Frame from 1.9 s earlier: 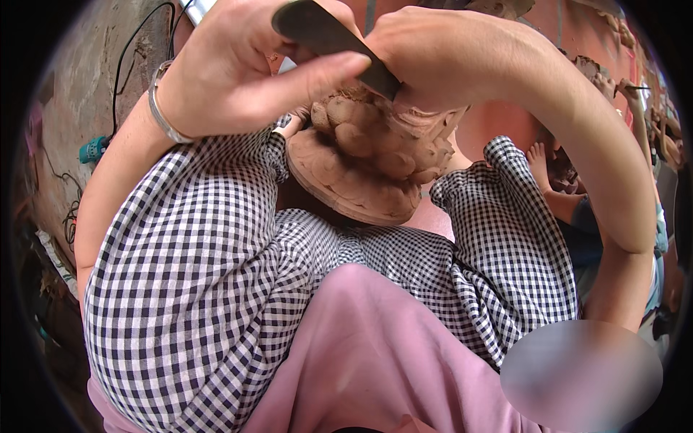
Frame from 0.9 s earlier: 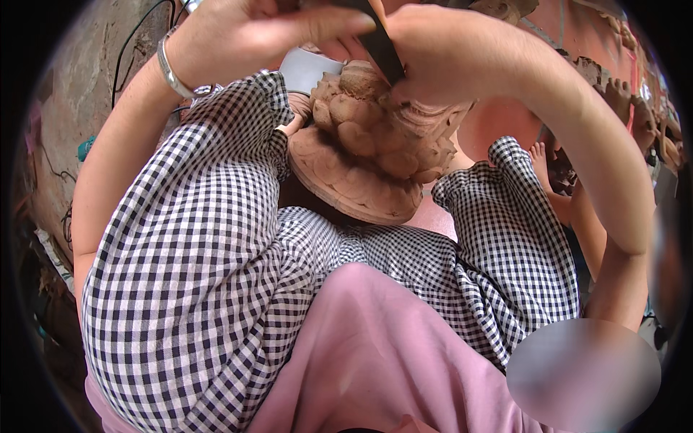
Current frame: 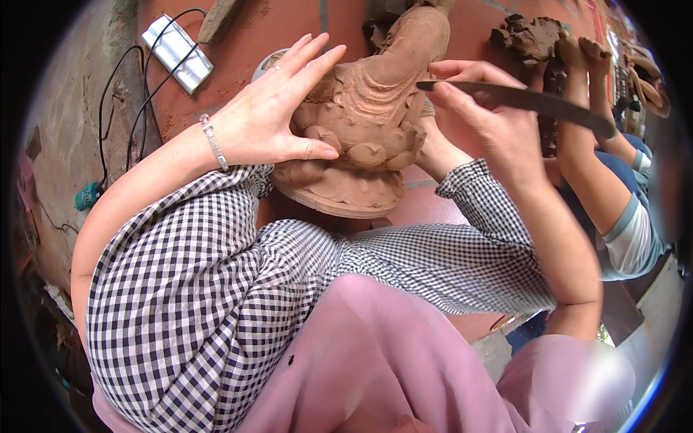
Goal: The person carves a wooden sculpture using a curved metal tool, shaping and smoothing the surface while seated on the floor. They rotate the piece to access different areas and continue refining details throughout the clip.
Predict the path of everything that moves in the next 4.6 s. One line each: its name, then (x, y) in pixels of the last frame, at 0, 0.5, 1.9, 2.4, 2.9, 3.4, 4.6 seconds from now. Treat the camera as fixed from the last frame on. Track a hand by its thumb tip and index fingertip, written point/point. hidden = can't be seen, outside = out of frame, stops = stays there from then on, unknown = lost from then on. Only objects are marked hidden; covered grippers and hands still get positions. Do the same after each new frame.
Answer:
curved metal carving blade: (520, 100) (475, 152) (441, 122) (479, 134) (483, 145) (488, 143) (488, 146)
light brown wooden statue with lotus base: (370, 110) (391, 115) (402, 94) (400, 100) (396, 101) (395, 106) hidden
left hand: (327, 147)/(341, 49) (328, 169)/(357, 60) (323, 166)/(349, 66) (331, 166)/(359, 67) (337, 173)/(357, 65) (337, 172)/(366, 65) unknown
right hand: (437, 89)/(439, 82) (405, 128)/(411, 123) (407, 116)/(413, 105) (429, 109)/(435, 104) (425, 124)/(429, 112) (429, 119)/(434, 108) (416, 121)/(420, 121)

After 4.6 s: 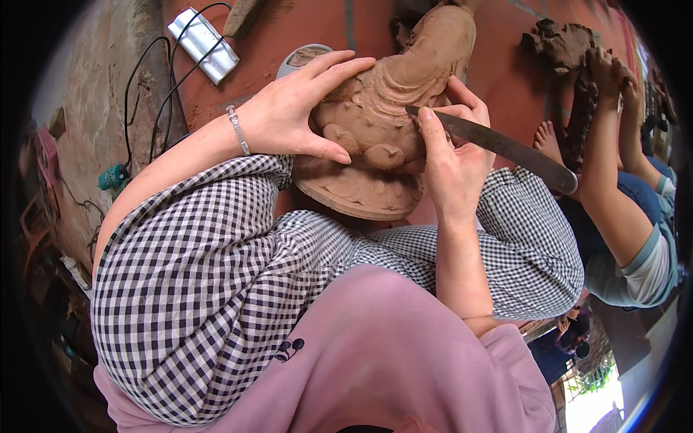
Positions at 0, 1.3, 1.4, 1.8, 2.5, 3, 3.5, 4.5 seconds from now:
curved metal carving blade: (493, 141) (496, 144) (475, 143) (483, 139) (500, 74) (358, 64) (367, 38) (323, 41)
light brown wooden statue with lotus base: hidden (383, 107) (383, 107) (382, 108) (381, 108) (377, 123) (378, 119) (381, 116)
right hand: (416, 113)/(421, 114) (415, 113)/(420, 109) (407, 113)/(415, 108) (406, 113)/(416, 109) (410, 105)/(411, 84) (390, 102)/(379, 91) (410, 104)/(399, 92) (401, 102)/(394, 84)

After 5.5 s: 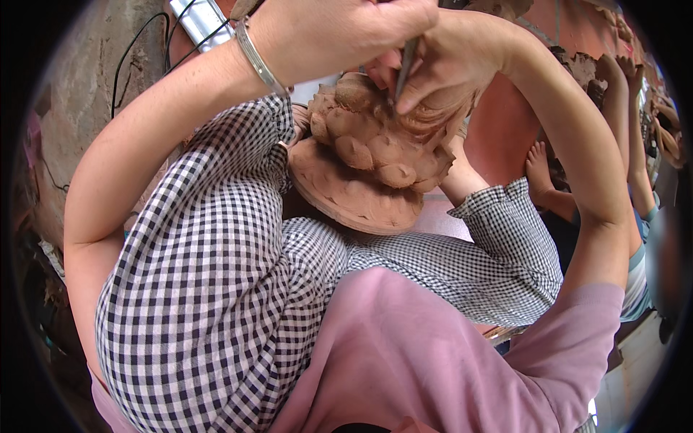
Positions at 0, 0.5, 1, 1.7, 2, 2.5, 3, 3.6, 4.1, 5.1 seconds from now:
curved metal carving blade: (408, 56) (421, 79) (398, 66) (457, 30) (555, 143) (507, 162) (523, 158) (516, 161) (520, 167) (514, 169)
light brown wooden statue with lotus base: (392, 121) (392, 121) (392, 121) (392, 121) (392, 121) (423, 127) (430, 132) (433, 133) (434, 127) (429, 126)
left hand: (449, 3)/(448, 11) (433, 18)/(445, 16) (409, 25)/(419, 24) (436, 52)/(444, 46) (377, 144)/(421, 45) (364, 176)/(414, 83) (376, 185)/(424, 92) (370, 184)/(424, 93) (366, 185)/(421, 89) (361, 186)/(414, 84)
right hand: (413, 119)/(386, 89) (414, 123)/(383, 94) (408, 119)/(376, 95) (404, 127)/(383, 101) (477, 115)/(476, 108) (443, 136)/(444, 133) (466, 144)/(465, 134) (462, 145)/(461, 141) stops

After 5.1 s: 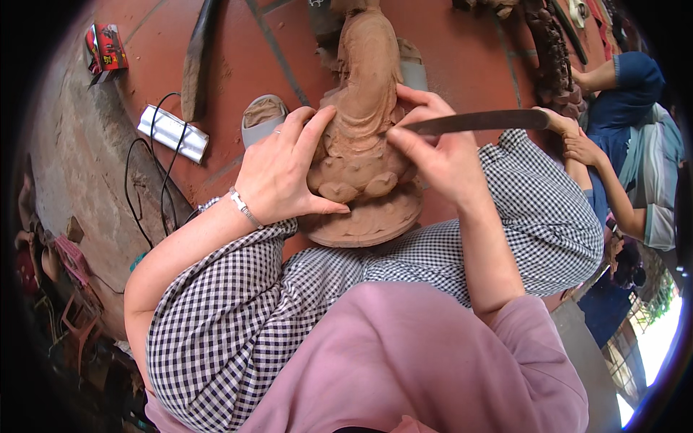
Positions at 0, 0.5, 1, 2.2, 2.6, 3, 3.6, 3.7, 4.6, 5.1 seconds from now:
curved metal carving blade: (466, 121) (471, 128) (455, 137) (442, 101) (473, 99) (400, 145) (375, 140) (371, 153) (373, 150) (374, 146)
light brown wooden statue with lotus base: (363, 130) (362, 131) (356, 130) (340, 130) (343, 131) stops
left hand: (337, 209)/(328, 105) (338, 208)/(329, 105) (334, 207)/(325, 105) (300, 195)/(303, 105) (302, 192)/(303, 104) (439, 224)/(468, 207) (444, 194)/(423, 205) (443, 198)/(425, 213) (435, 206)/(415, 221) (444, 205)/(422, 218)
right hand: (399, 126)/(403, 126) (394, 122)/(395, 116) (392, 123)/(391, 110) (371, 116)/(370, 103) (399, 83)/(402, 82) (367, 117)/(380, 102) (365, 132)/(362, 101) (356, 139)/(354, 115) (357, 149)/(355, 115) (365, 140)/(362, 107)

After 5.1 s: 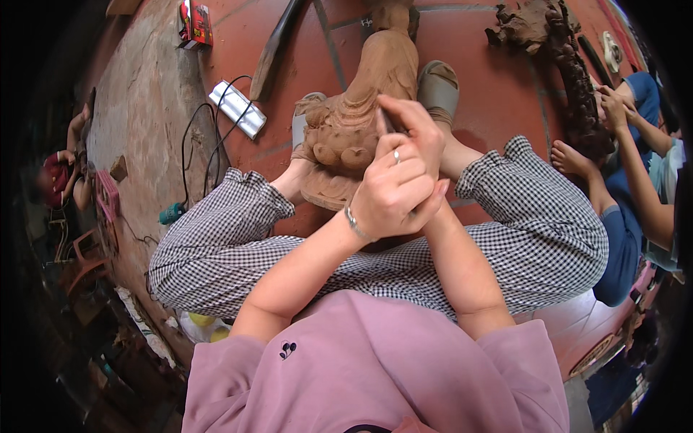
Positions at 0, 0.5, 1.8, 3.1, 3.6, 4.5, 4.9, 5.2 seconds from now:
curved metal carving blade: (384, 126) (386, 121) (344, 191) (325, 152) (311, 148) stops
left hand: (440, 186)/(418, 193) (434, 182)/(416, 192) (358, 169)/(371, 155) (340, 151)/(350, 149) (319, 146)/(333, 148) stops
right hand: (381, 125)/(383, 99) (382, 124)/(384, 101) (365, 146)/(365, 121) (344, 151)/(354, 121) (338, 156)/(346, 123) (324, 180)/(357, 119) stops

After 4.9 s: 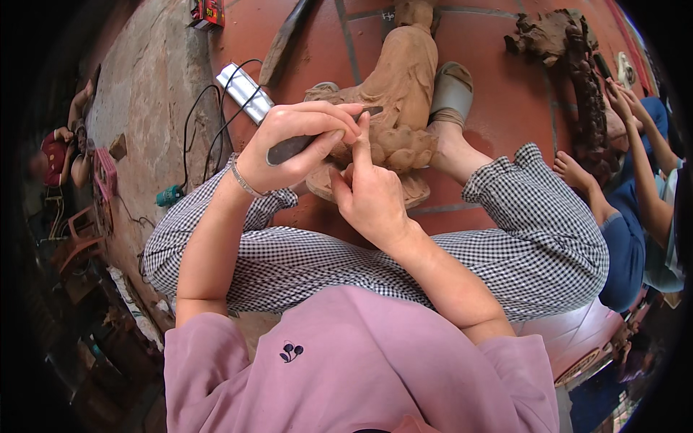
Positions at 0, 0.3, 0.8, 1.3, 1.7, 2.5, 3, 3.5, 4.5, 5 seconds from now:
curved metal carving blade: (321, 132) (323, 135) (299, 128) (312, 126) (345, 139) (332, 139) (329, 156) (483, 127) (466, 126) (484, 121)
light brown wooden statue with lotus base: (390, 104) (390, 104) (390, 104) (390, 104) (390, 104) (390, 104) (390, 104) (384, 98) (406, 114) (405, 114)
left hand: (336, 136)/(348, 137) (337, 140)/(349, 139) (318, 131)/(331, 133) (325, 128)/(338, 131) (360, 131)/(372, 129) (344, 143)/(358, 141) (353, 159)/(362, 142) (419, 191)/(421, 151) (453, 204)/(448, 188) (453, 207)/(450, 189)
right hand: (329, 177)/(369, 117) (332, 174)/(371, 116) (323, 179)/(356, 118) (327, 178)/(361, 117) (348, 162)/(391, 106) (340, 171)/(371, 116) (349, 147)/(354, 109) (441, 102)/(442, 96) (420, 118)/(424, 118) (423, 118)/(428, 117)

